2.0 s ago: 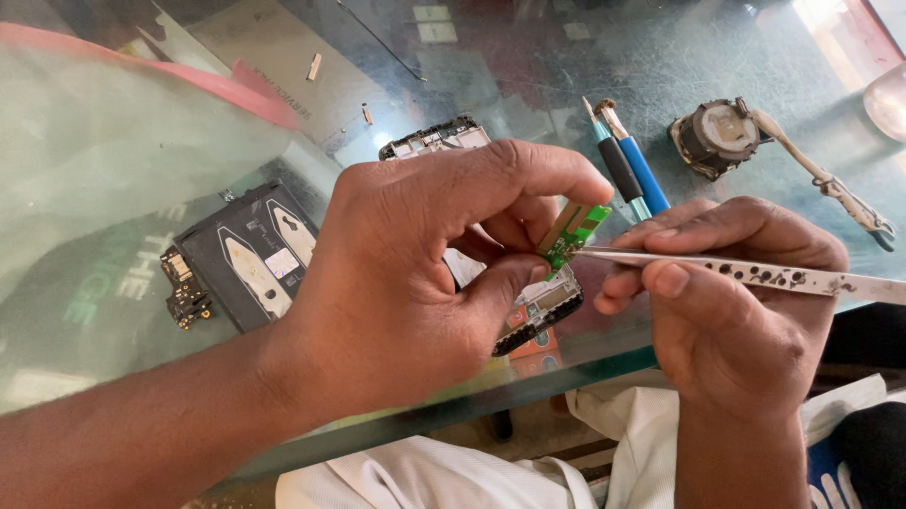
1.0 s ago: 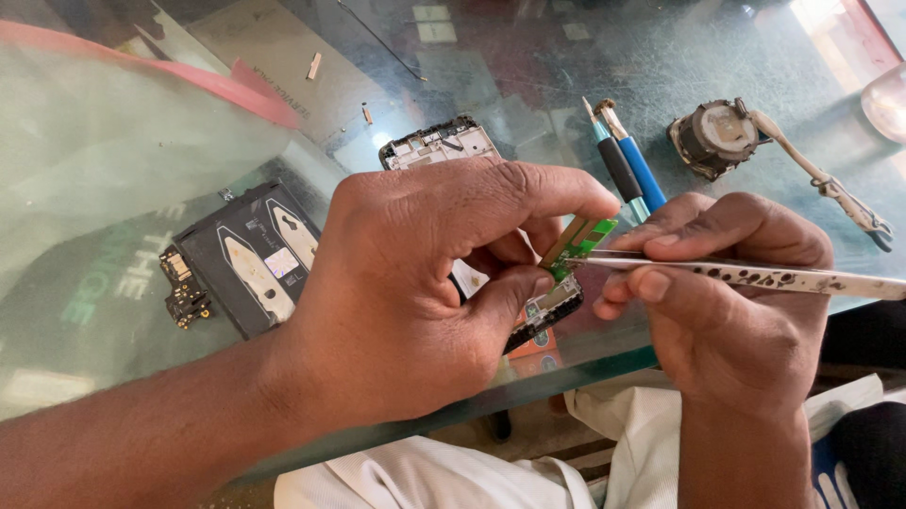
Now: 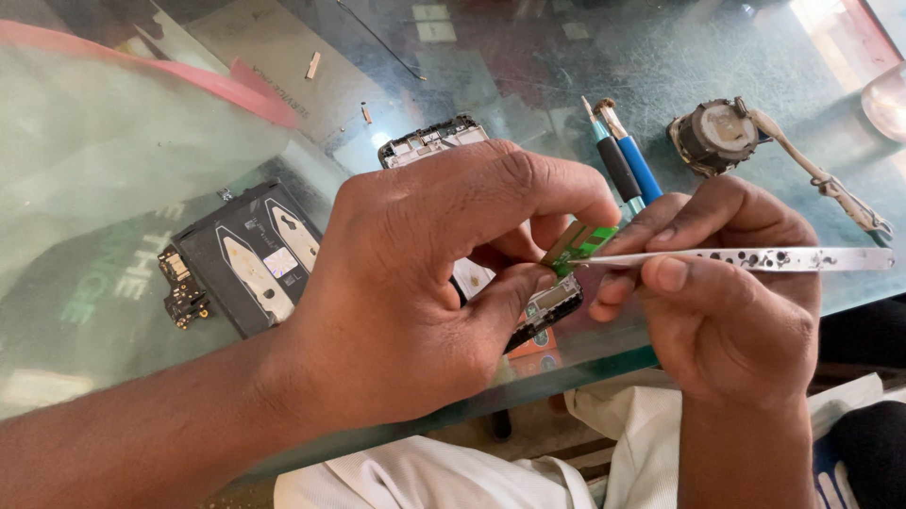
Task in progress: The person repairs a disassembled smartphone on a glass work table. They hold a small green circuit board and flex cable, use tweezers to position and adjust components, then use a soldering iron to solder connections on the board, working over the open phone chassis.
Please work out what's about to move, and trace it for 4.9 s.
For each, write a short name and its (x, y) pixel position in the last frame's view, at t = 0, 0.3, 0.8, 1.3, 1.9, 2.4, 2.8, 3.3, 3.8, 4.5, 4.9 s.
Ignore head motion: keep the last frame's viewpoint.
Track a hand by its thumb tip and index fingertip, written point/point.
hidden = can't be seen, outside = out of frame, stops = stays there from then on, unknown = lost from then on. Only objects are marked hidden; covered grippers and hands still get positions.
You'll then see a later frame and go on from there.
small green circuit board: (571, 250) (569, 251) (566, 251) (546, 238) (504, 235) (510, 242) (521, 246) (535, 236) (533, 257) (529, 246) (541, 252)
metal tweezers: (735, 259) (731, 259) (729, 257) (738, 263) (738, 272) (735, 272) (735, 274) (734, 271) (743, 311) (678, 384) (739, 293)
left hand: (536, 265)/(609, 208) (531, 265)/(600, 204) (530, 270)/(591, 211) (524, 255)/(563, 177) (515, 205)/(525, 189) (530, 240)/(537, 208) (530, 232)/(558, 192) (527, 252)/(569, 165) (523, 263)/(563, 212) (513, 247)/(552, 195) (519, 257)/(568, 210)
right hand: (668, 262)/(677, 265) (662, 264)/(669, 268) (656, 262)/(668, 264) (678, 262)/(684, 249) (638, 252)/(655, 243) (634, 253)/(653, 243) (636, 253)/(653, 244) (627, 252)/(653, 251) (613, 277)/(656, 278) (571, 283)/(616, 305) (617, 270)/(657, 256)

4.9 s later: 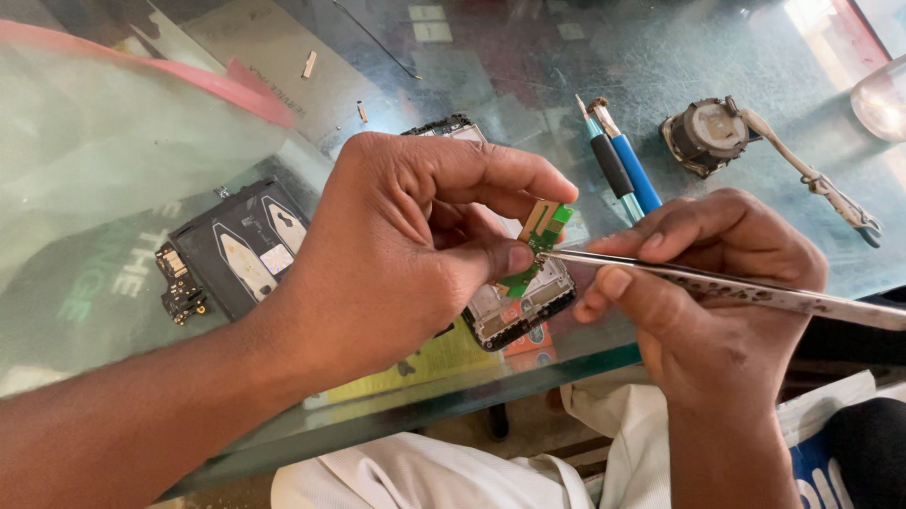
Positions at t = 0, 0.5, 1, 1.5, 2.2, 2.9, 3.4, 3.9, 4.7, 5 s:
small green circuit board: (535, 247) (534, 243) (529, 244) (524, 248) (511, 241) (499, 234) (513, 231) (529, 228) (529, 228) (513, 250)
metal tweezers: (728, 286) (722, 274) (717, 330) (611, 391) (721, 274) (583, 195) stops
blue-handled brush: (637, 175) (637, 175) (637, 175) (637, 175) (637, 175) (637, 175) (637, 175) (637, 175) (679, 169) (713, 158)
left hand: (513, 252)/(561, 205) (515, 246)/(564, 197) (523, 240)/(553, 193) (530, 237)/(540, 193) (485, 232)/(496, 235) (442, 232)/(475, 237) (514, 223)/(581, 200) (572, 359)/(555, 313) (503, 226)/(519, 190) (508, 275)/(526, 222)
right hand: (610, 264)/(648, 251) (620, 251)/(638, 252) (596, 268)/(637, 282) (534, 297)/(582, 329) (653, 241)/(693, 212) (619, 270)/(607, 243) (639, 269)/(639, 243) (629, 285)/(631, 256) (666, 224)/(678, 167) (741, 193)/(726, 151)

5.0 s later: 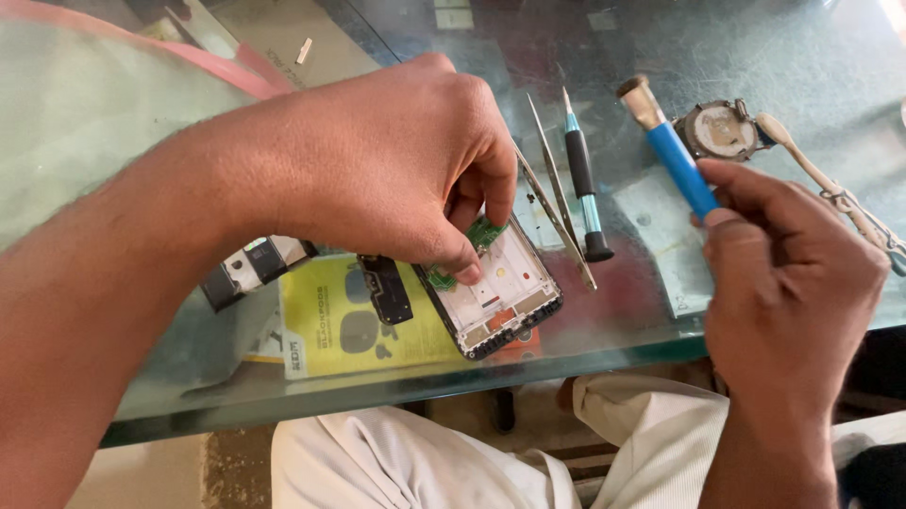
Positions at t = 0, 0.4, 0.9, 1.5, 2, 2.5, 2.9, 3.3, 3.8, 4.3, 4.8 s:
blue-handled brush: (682, 170) (790, 207) (625, 199) (613, 206) stops
black and teal screwdriver: (580, 167) (580, 167) (580, 167) (581, 163) (680, 251) (608, 347) (570, 366) (569, 371) (536, 377) (546, 368) (616, 235)
left hand: (458, 275)/(487, 223) (435, 290)/(487, 227) (446, 290)/(483, 240) (434, 275)/(482, 240) (438, 286)/(487, 238) (433, 282)/(495, 235) (441, 283)/(499, 235) (443, 284)/(495, 238) (442, 286)/(502, 237) (444, 287)/(496, 230) (441, 285)/(490, 233)
right hand: (728, 209)/(716, 161) (796, 227)/(812, 216) (659, 213)/(678, 197) (577, 190)/(579, 149) (593, 285)/(659, 209) (576, 306)/(607, 290) (539, 318)/(572, 316) (538, 330)/(575, 327) (506, 347)/(534, 360) (507, 337)/(534, 338) (548, 219)/(560, 241)

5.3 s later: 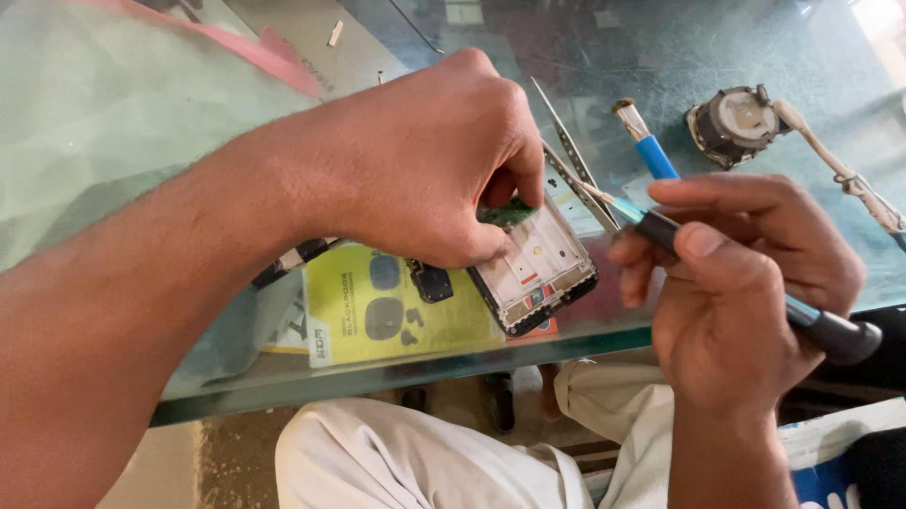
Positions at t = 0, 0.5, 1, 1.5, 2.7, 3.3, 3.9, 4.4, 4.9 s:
small green circuit board: (504, 216) (552, 226) (570, 217) (571, 216) (574, 158) (584, 164) (592, 171) stops
black and teal screwdriver: (708, 259) (674, 244) (677, 255) (668, 261) (720, 277) (725, 275) (740, 271) (743, 270) (740, 261)
left hand: (484, 243)/(510, 205) (537, 205)/(567, 203) (548, 213)/(547, 211) (554, 219)/(541, 200) (580, 148)/(588, 144) (591, 187)/(608, 154) (594, 198)/(640, 147) (599, 201)/(645, 150) (593, 199)/(649, 139)
right hand: (707, 242)/(684, 213) (611, 225)/(645, 171) (605, 216)/(641, 182) (603, 221)/(635, 188) (664, 229)/(691, 223) (664, 232)/(697, 225) (685, 235)/(703, 235) (677, 228)/(696, 232) (678, 217)/(694, 222)

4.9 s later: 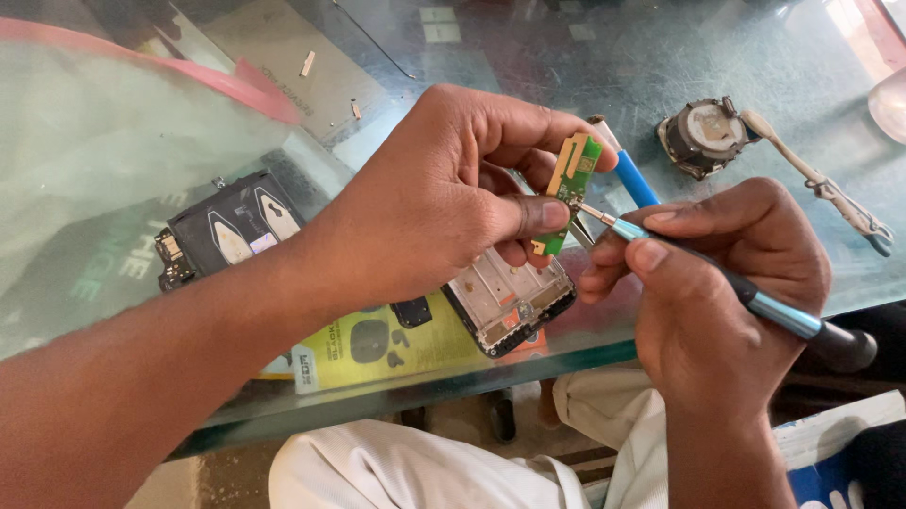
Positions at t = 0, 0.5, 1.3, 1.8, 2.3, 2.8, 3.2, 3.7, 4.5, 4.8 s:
small green circuit board: (565, 195) (558, 187) (552, 185) (574, 197) (586, 224) (551, 180) (567, 209) (560, 213) (558, 214) (569, 215)
black and teal screwdriver: (713, 274) (699, 270) (604, 309) (711, 257) (723, 249) (705, 252) (676, 262) (682, 279) (681, 281) (687, 271)
left hand: (566, 217)/(618, 156) (564, 210)/(588, 159) (547, 210)/(544, 200) (558, 222)/(607, 171) (562, 248)/(623, 210) (554, 194)/(571, 161) (568, 218)/(564, 203) (553, 216)/(571, 184) (566, 206)/(582, 200) (559, 213)/(588, 181)
right hand: (651, 231)/(667, 236) (633, 230)/(657, 225) (569, 250)/(598, 253) (670, 230)/(672, 235) (695, 228)/(688, 226) (660, 241)/(671, 203) (587, 244)/(614, 221) (590, 244)/(631, 224) (586, 250)/(632, 230) (589, 241)/(631, 226)

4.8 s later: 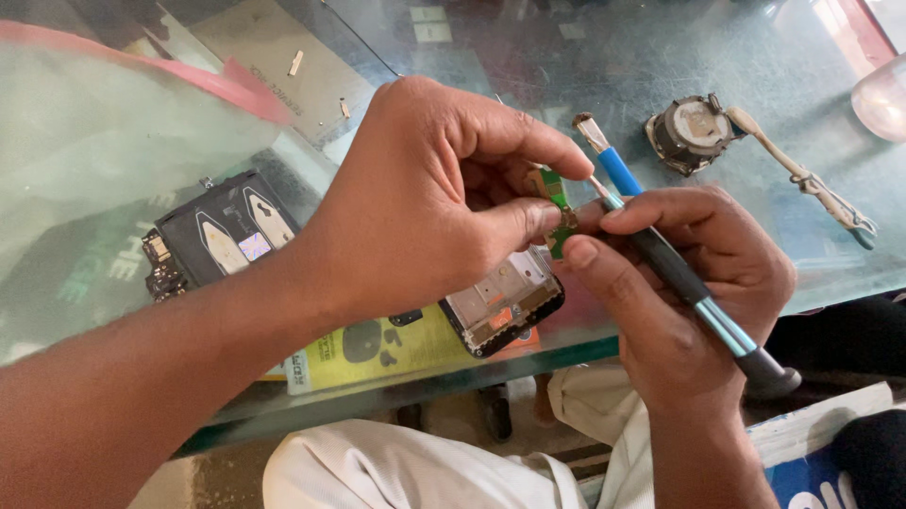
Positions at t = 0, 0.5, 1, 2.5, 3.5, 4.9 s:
small green circuit board: (556, 212) (560, 223) (551, 198) (550, 239) (547, 235) (545, 222)
black and teal screwdriver: (672, 267) (677, 269) (677, 268) (671, 286) (654, 294) (661, 287)
left hand: (545, 210)/(574, 178) (550, 223)/(581, 215) (542, 193)/(550, 177) (536, 238)/(545, 222) (532, 224)/(546, 223) (528, 215)/(542, 208)
right hand: (577, 238)/(617, 223) (581, 245)/(616, 235) (585, 240)/(625, 227) (578, 240)/(607, 244) (573, 239)/(602, 245) (582, 232)/(612, 227)

